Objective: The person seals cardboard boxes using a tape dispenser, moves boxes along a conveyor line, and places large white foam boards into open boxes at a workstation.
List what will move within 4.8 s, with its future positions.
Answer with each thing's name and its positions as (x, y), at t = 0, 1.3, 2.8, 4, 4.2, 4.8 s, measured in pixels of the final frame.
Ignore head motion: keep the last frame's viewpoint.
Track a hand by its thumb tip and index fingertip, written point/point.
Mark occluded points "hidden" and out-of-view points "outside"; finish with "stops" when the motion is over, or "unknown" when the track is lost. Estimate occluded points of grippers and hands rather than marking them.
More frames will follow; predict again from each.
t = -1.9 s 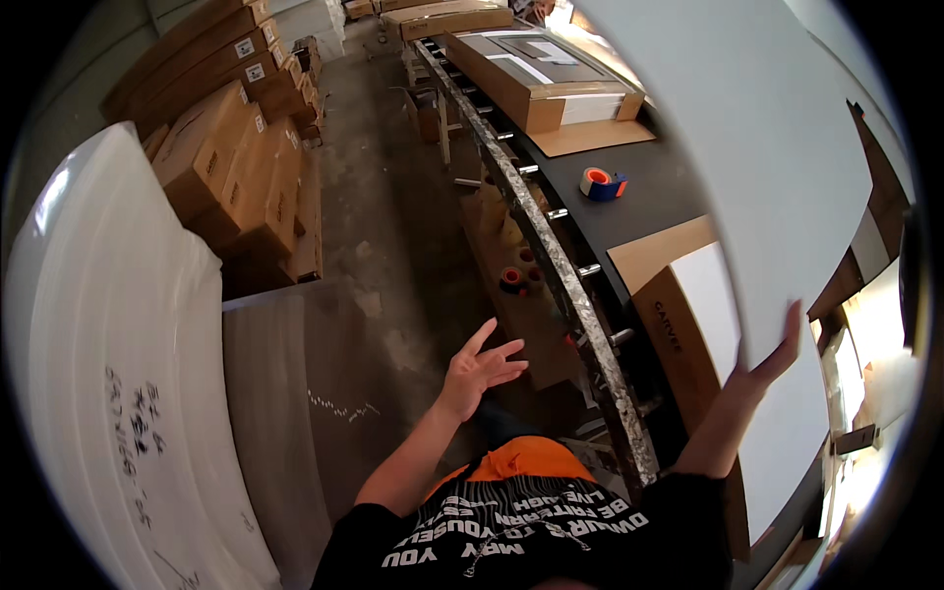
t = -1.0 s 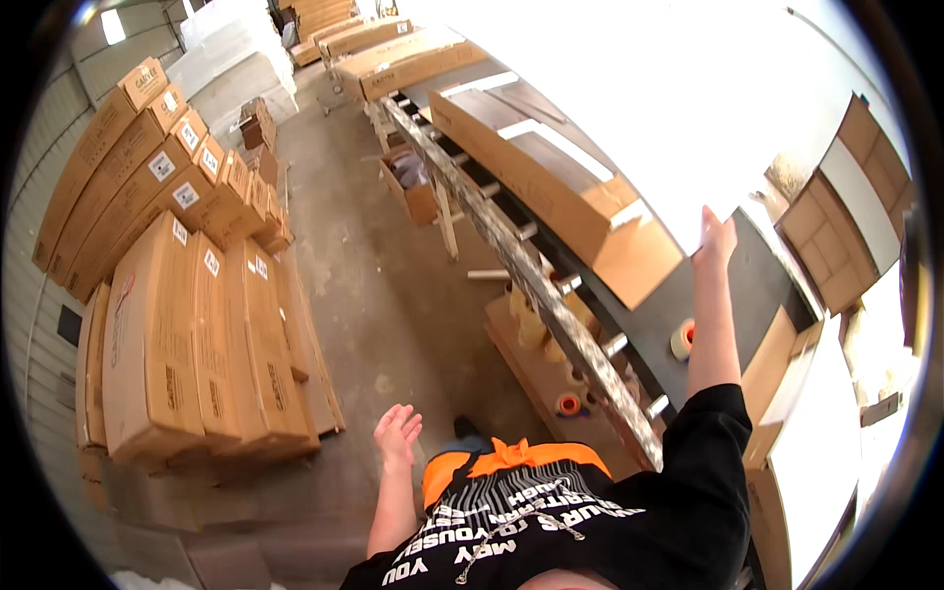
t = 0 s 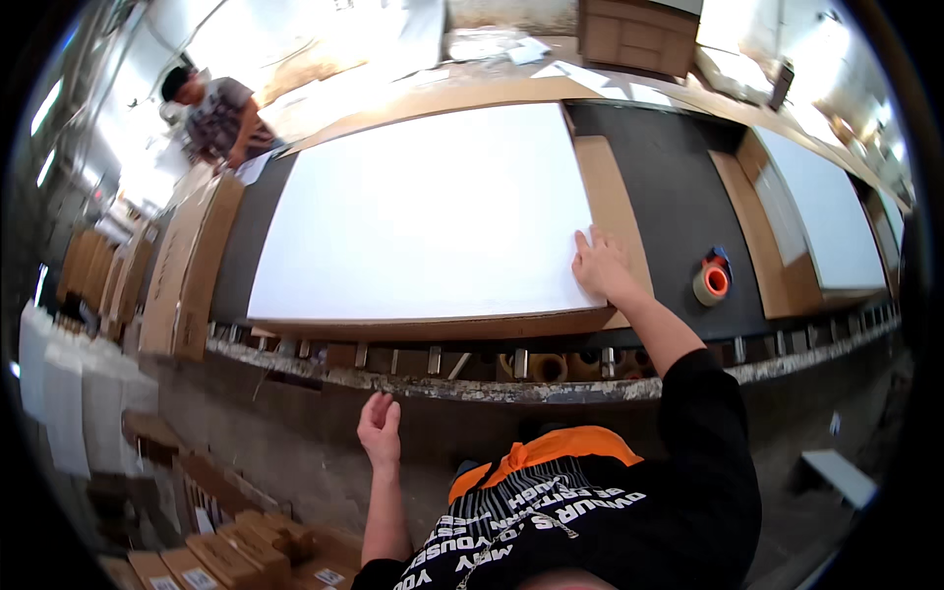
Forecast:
large GARVEE cardboard box: (435, 251) (435, 251) (421, 221) (413, 241) (428, 238) (448, 244)
left hand: (393, 405)/(380, 393) (329, 343)/(320, 277) (409, 365)/(437, 301) (383, 341)/(380, 310) (391, 321)/(395, 257) (379, 326)/(390, 292)
right hand: (584, 258)/(585, 234) (471, 292)/(487, 258) (595, 103)/(597, 106) (490, 347)/(499, 284) (493, 347)/(504, 285) (487, 293)/(494, 291)

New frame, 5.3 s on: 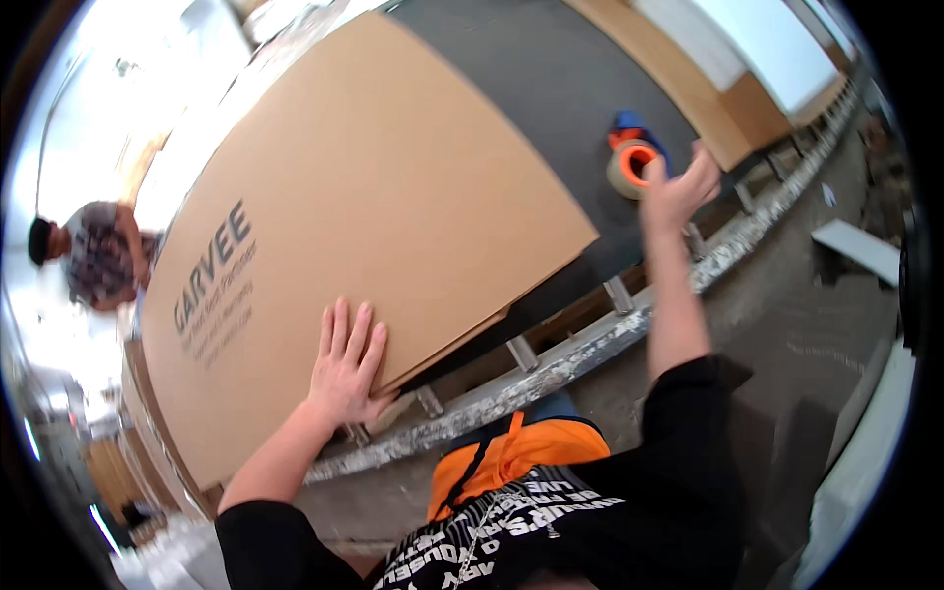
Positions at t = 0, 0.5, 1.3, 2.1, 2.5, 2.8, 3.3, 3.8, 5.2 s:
large GARVEE cardboard box: (347, 243) (319, 283) (320, 286) (278, 314) (273, 315) (268, 308) (255, 328) (255, 336) (273, 317)
blue and orange tape dispenser: (634, 156) (645, 204) (472, 336) (266, 355) (357, 450) (359, 436) (267, 471) (232, 450) (315, 458)
left hand: (392, 391)/(385, 320) (396, 378)/(393, 315) (388, 363)/(395, 324) (288, 424)/(268, 402) (287, 426)/(272, 406) (292, 428)/(271, 409) (242, 456)/(220, 437) (244, 454)/(223, 442) (249, 446)/(210, 415)
right hand: (653, 165)/(681, 150) (631, 236)/(659, 157) (470, 387)/(477, 368) (244, 389)/(233, 351) (328, 454)/(336, 439) (342, 446)/(347, 428) (253, 480)/(241, 457) (214, 456)/(220, 446) (294, 469)/(295, 457)

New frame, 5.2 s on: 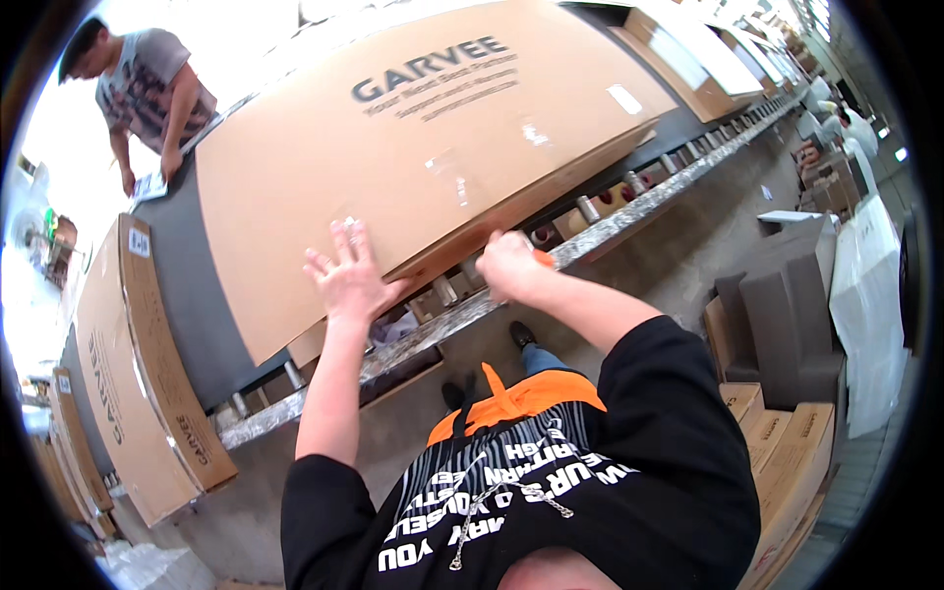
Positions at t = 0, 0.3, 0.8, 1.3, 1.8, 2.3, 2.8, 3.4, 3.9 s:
large GARVEE cardboard box: (420, 170) (415, 167) (415, 167) (415, 167) (403, 181) (431, 178) (442, 150) (399, 160) (409, 165)
blue and orange tape dispenser: (540, 260) (511, 286) (542, 269) (516, 219) (482, 228) (473, 231) (659, 132) (671, 164) (693, 214)
left hand: (404, 283)/(353, 225) (444, 283)/(440, 277) (461, 273)/(464, 273) (316, 323)/(289, 339) (293, 333)/(258, 354) (323, 311)/(305, 291) (548, 182)/(516, 144) (620, 156)/(594, 113) (582, 175)/(552, 126)
right hand: (506, 285)/(503, 272) (538, 304)/(512, 282) (570, 269)/(545, 262) (558, 223)/(516, 222) (534, 230)/(484, 226) (504, 258)/(481, 240) (673, 151)/(657, 141) (655, 190)/(648, 186) (699, 221)/(677, 202)

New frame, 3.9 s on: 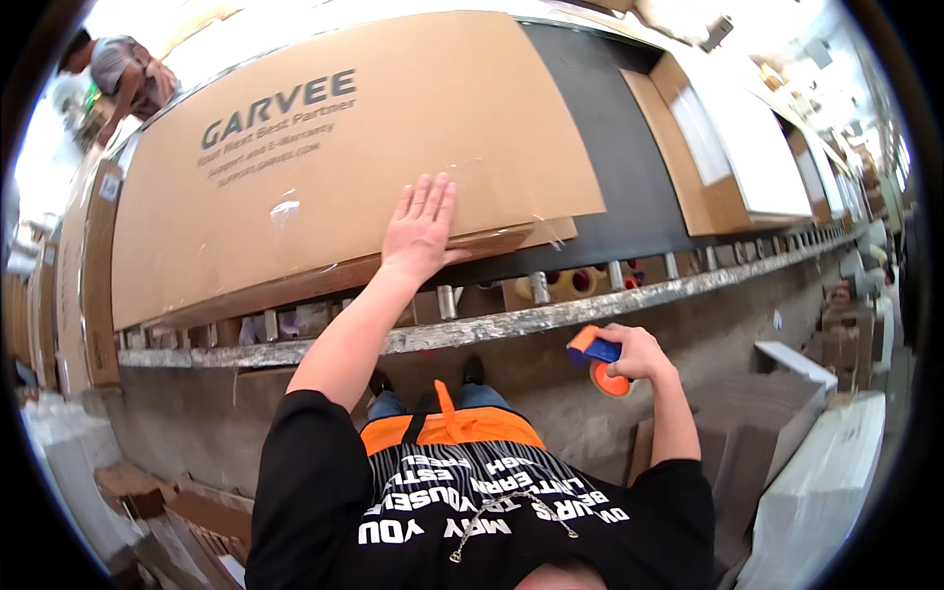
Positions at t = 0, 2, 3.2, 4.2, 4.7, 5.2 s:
large GARVEE cardboard box: (361, 170) (340, 184) (328, 222) (305, 225) (336, 217) (325, 220)
blue and orange tape dispenser: (602, 360) (199, 299) (199, 299) (199, 299) (217, 308) (316, 310)
left hand: (467, 256)/(447, 187) (391, 213)/(371, 171) (296, 393)/(265, 356) (347, 372)/(355, 319) (357, 365)/(366, 319) (339, 362)/(353, 315)
right hand: (612, 369)/(601, 331) (457, 33)/(475, 40) (489, 322)/(510, 306) (419, 302)/(439, 290) (283, 290)/(281, 243) (389, 289)/(393, 242)

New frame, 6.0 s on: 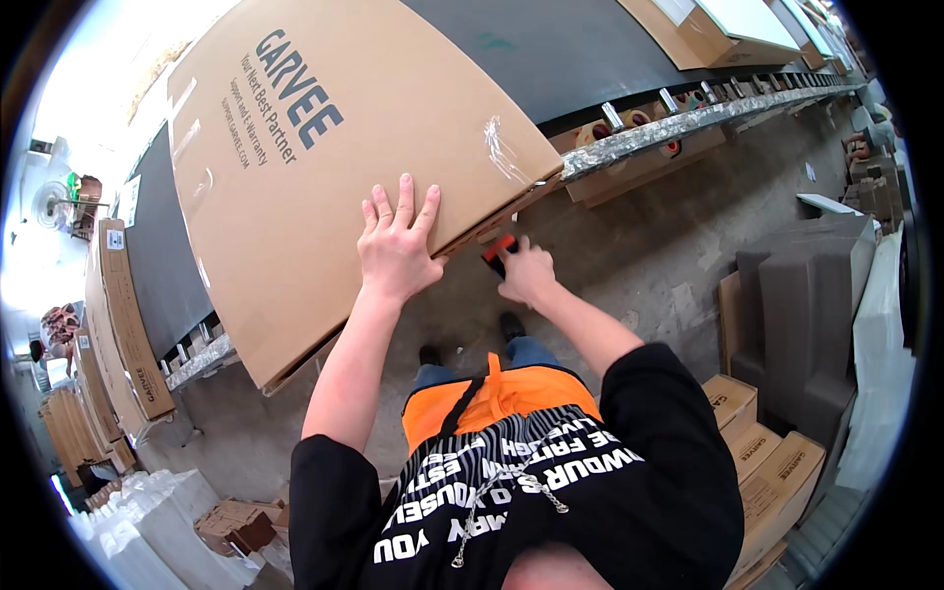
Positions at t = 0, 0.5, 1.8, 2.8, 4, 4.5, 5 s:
large GARVEE cardboard box: (339, 170) (290, 204) (312, 183) (332, 166) (235, 282) (226, 309) (234, 274)
blue and orange tape dispenser: (501, 254) (393, 379) (591, 213) (437, 289) (224, 376) (264, 420) (245, 401)
left hand: (439, 258)/(435, 189) (311, 355)/(270, 304) (324, 317)/(293, 254) (496, 220)/(489, 206) (260, 361)/(288, 368) (258, 386)/(276, 360) (256, 369)/(278, 371)
right hand: (511, 284)/(507, 258) (444, 365)/(435, 319) (610, 209)/(596, 175) (446, 300)/(460, 260) (234, 381)/(235, 355) (278, 404)/(288, 379) (254, 405)/(251, 379)

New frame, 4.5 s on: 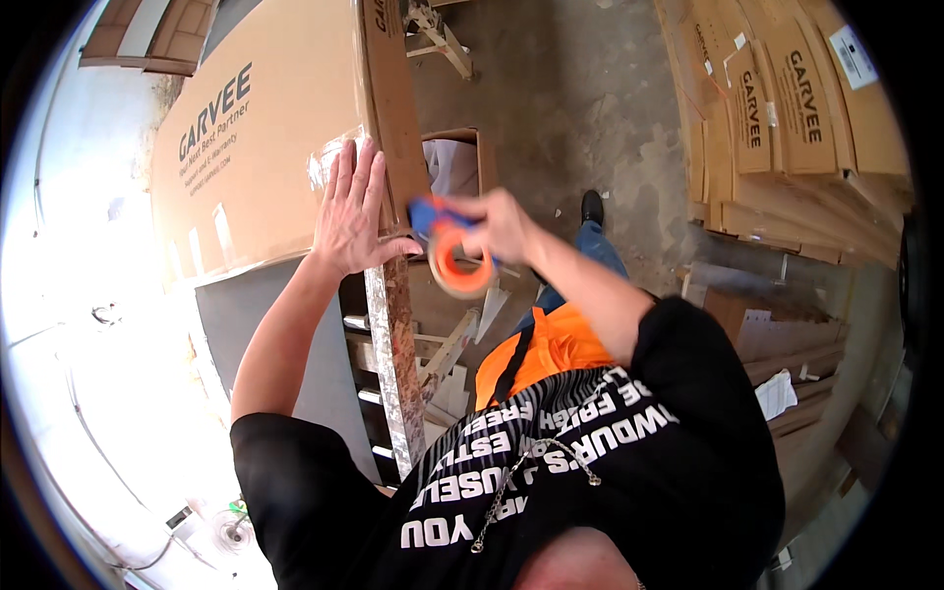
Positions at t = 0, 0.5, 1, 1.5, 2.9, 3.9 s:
large GARVEE cardboard box: (280, 147) (270, 135) (273, 85) (281, 6) (229, 129) (217, 105)
blue and orange tape dispenser: (453, 246) (441, 311) (605, 84) (362, 9) (353, 26) (204, 22)
left hand: (419, 247)/(380, 152) (408, 251)/(405, 181) (408, 60)/(361, 22) outside (307, 120)/(260, 128) outside/(353, 9)
right hand: (462, 244)/(440, 209) (462, 315)/(432, 300) (608, 74)/(600, 51) outside outside (214, 9)/(213, 11)

